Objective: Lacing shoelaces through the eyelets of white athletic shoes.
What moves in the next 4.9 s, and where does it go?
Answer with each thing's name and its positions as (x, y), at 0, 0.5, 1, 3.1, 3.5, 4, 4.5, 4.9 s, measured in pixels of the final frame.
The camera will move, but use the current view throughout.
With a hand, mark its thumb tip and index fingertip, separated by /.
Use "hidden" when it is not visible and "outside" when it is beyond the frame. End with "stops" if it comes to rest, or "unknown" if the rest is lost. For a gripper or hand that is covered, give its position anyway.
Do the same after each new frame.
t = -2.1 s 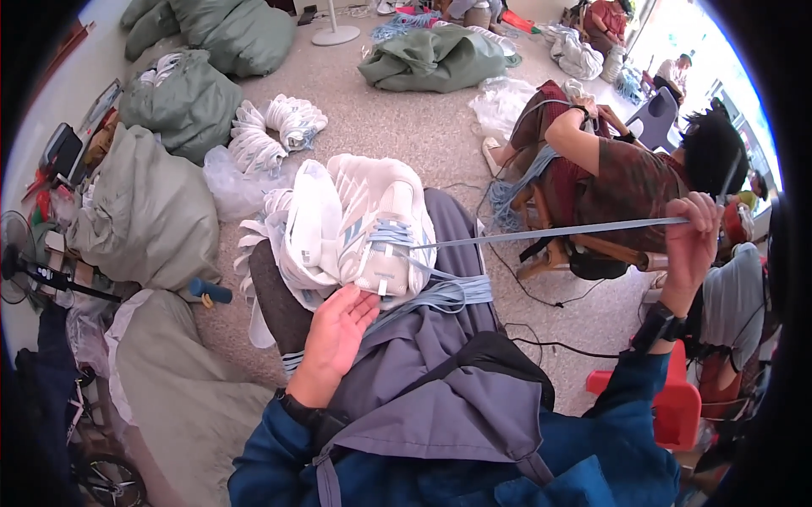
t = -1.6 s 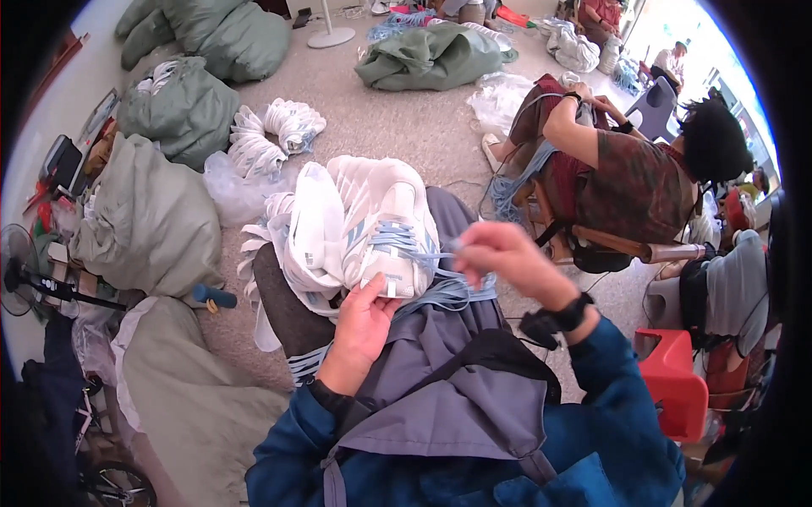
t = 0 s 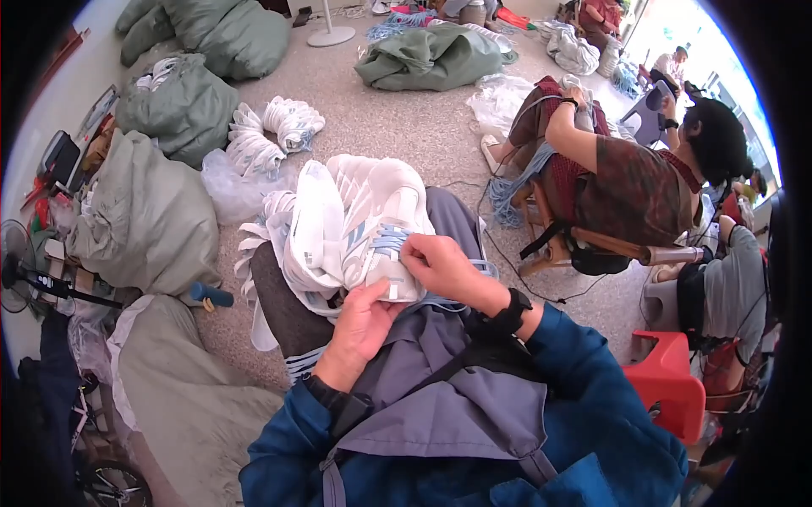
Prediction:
white shoe upper with blue stripes: (390, 236) (387, 233) (384, 243) (399, 239) (396, 224) (383, 215) (394, 238) (397, 239)
light blue shoelace: (390, 242) (383, 241) hidden (396, 252) (396, 237) (386, 226) (398, 251) (400, 252)
left hand: (384, 279)/(393, 259) (388, 280)/(393, 263) (360, 248)/(367, 254) (362, 270)/(367, 260) (273, 243)/(281, 230) (153, 245)/(155, 242) (353, 286)/(351, 287) (365, 265)/(362, 261)
right hand: (407, 260)/(407, 256) (394, 253)/(398, 250) (306, 244)/(308, 233) (438, 281)/(446, 288) (499, 254)/(505, 273) (656, 190)/(655, 205) (521, 226)/(510, 220) (439, 277)/(437, 282)

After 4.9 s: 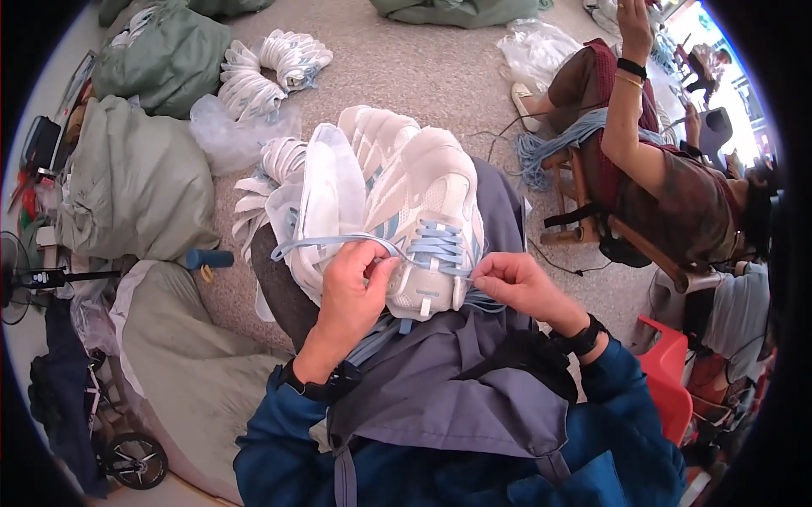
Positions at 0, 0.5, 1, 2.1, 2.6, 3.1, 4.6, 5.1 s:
white shoe upper with blue stripes: (431, 229) (434, 228) (438, 220) (428, 219) (408, 193) (417, 208) (420, 215) (427, 213)
light blue shoelace: (434, 247) (431, 246) (432, 242) (420, 236) (401, 200) (412, 215) (416, 216) (422, 214)
left hand: (392, 263)/(388, 258) (418, 288)/(415, 281) (450, 307)/(451, 262) (431, 274)/(440, 261) (406, 235)/(415, 222) (397, 282)/(406, 280) outside outside
right hand: (478, 280)/(474, 284) (477, 280)/(479, 275) (471, 275)/(481, 271) (450, 293)/(463, 283) (426, 254)/(440, 255) (448, 267)/(454, 270) (450, 265)/(457, 267) (450, 264)/(462, 267)

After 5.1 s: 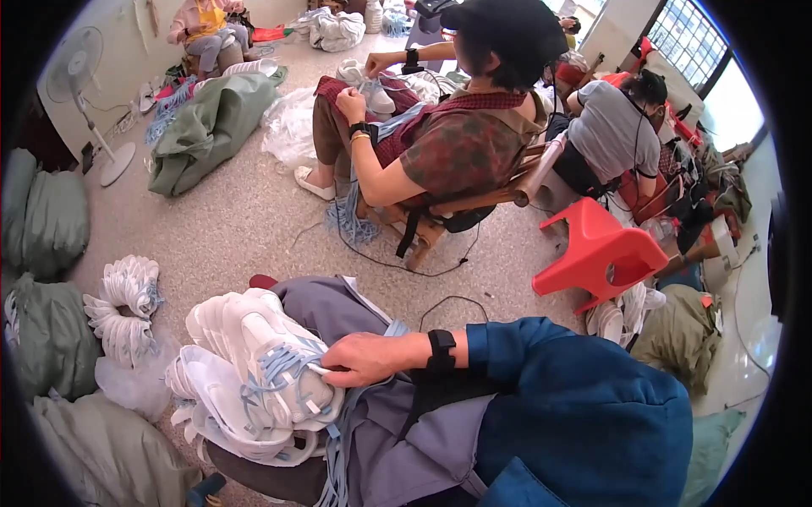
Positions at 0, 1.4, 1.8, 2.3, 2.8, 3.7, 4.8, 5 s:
light blue shoelace: (283, 364) (283, 364) (284, 367) (292, 364) (284, 367) (272, 376) (287, 366) (286, 369)
left hand: outside (301, 387)/(294, 386) (278, 447)/(273, 450) (312, 502)/(306, 503) (315, 461)/(289, 451) (283, 397)/(261, 384) (264, 389)/(255, 385) (264, 388)/(260, 382)
right hand: (330, 379)/(343, 370) (326, 370)/(325, 361) (335, 374)/(330, 358) (334, 376)/(321, 358) (333, 373)/(314, 352) (308, 387)/(285, 380) (365, 329)/(355, 322) (338, 362)/(328, 354)

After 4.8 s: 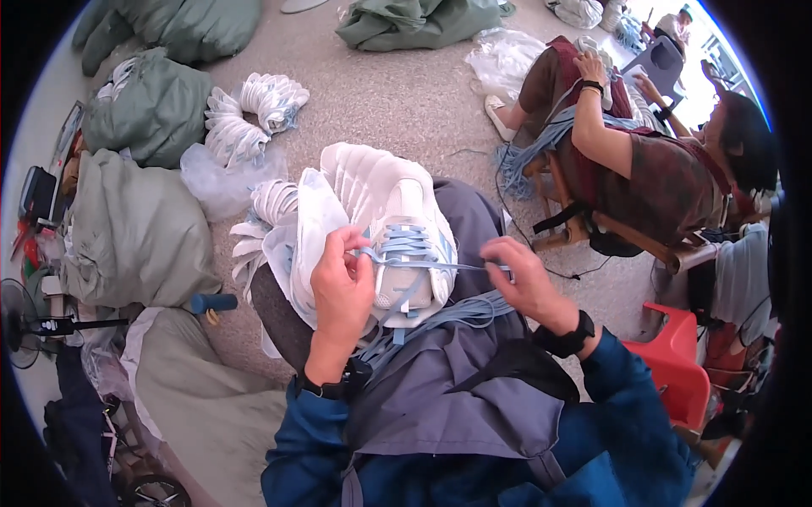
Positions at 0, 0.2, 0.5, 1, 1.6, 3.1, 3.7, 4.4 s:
left hand: (368, 252)/(362, 243) (370, 252)/(371, 243) (380, 258)/(380, 269) (381, 272)/(371, 263) (412, 295)/(410, 282) (213, 296)/(211, 298) (360, 277)/(361, 274) (435, 306)/(430, 275)
right hand: (494, 266)/(492, 253) (455, 277)/(454, 263) (448, 284)/(459, 280) (486, 328)/(499, 325) (452, 360)/(466, 349) (626, 208)/(618, 210) (499, 257)/(489, 258) (453, 277)/(451, 271)

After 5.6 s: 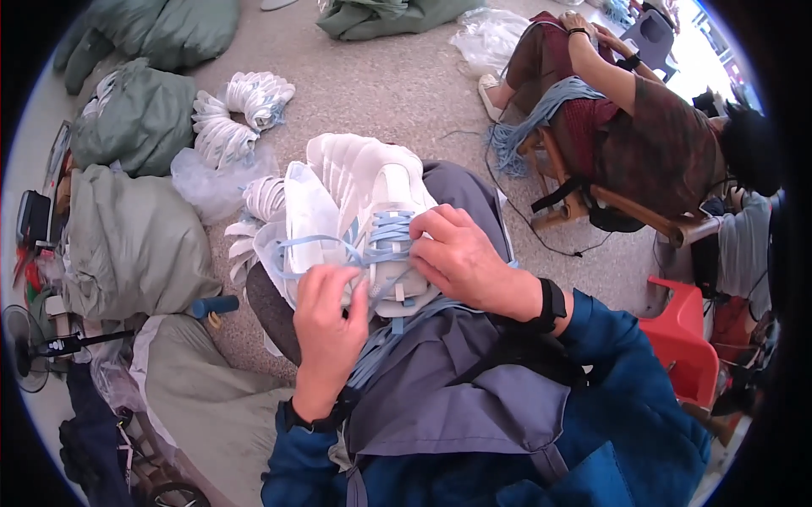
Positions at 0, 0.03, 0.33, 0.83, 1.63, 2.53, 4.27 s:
left hand: (359, 286)/(354, 276) (361, 277)/(358, 266) (377, 262)/(367, 246) (375, 258)/(367, 236) (372, 274)/(369, 258) (378, 291)/(374, 277) (365, 279)/(361, 271)
right hand: (420, 263)/(423, 254) (418, 262)/(420, 253) (426, 288)/(428, 279) (439, 289)/(447, 300) (458, 290)/(458, 285) (454, 270)/(451, 264) (411, 270)/(410, 263)

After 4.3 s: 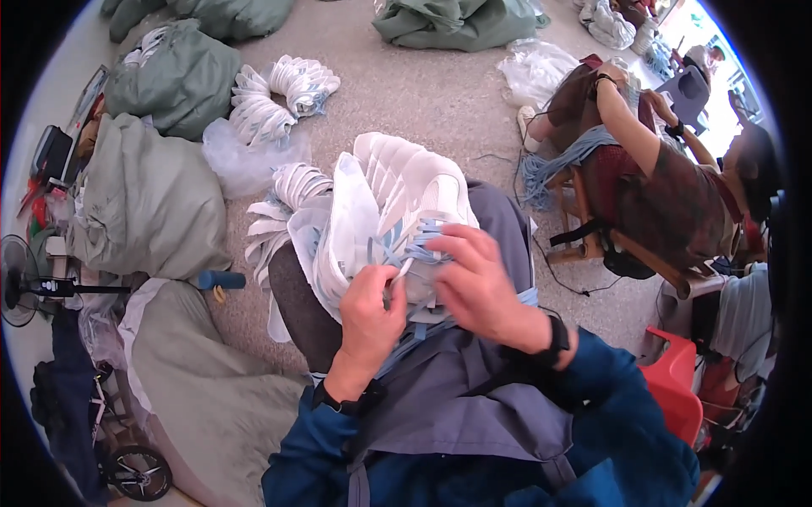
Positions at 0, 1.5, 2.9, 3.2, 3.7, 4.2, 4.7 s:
white shoe upper with blue stripes: (424, 231) (444, 235) (436, 237) stops
light blue shoelace: (421, 242) (441, 248) (435, 253) (434, 253) (435, 252) (436, 248) (430, 248)
left hand: (396, 280)/(394, 272) (415, 273)/(407, 278) (389, 274)/(393, 265) (395, 276)/(396, 262) (387, 263)/(390, 249) (405, 274)/(393, 247) (376, 255)/(380, 239)
right hand: (444, 279)/(445, 273) (474, 293)/(483, 289) (532, 317)/(540, 313) (484, 291)/(482, 276) (476, 274)/(480, 280) (493, 257)/(483, 255) (486, 258)/(477, 251)

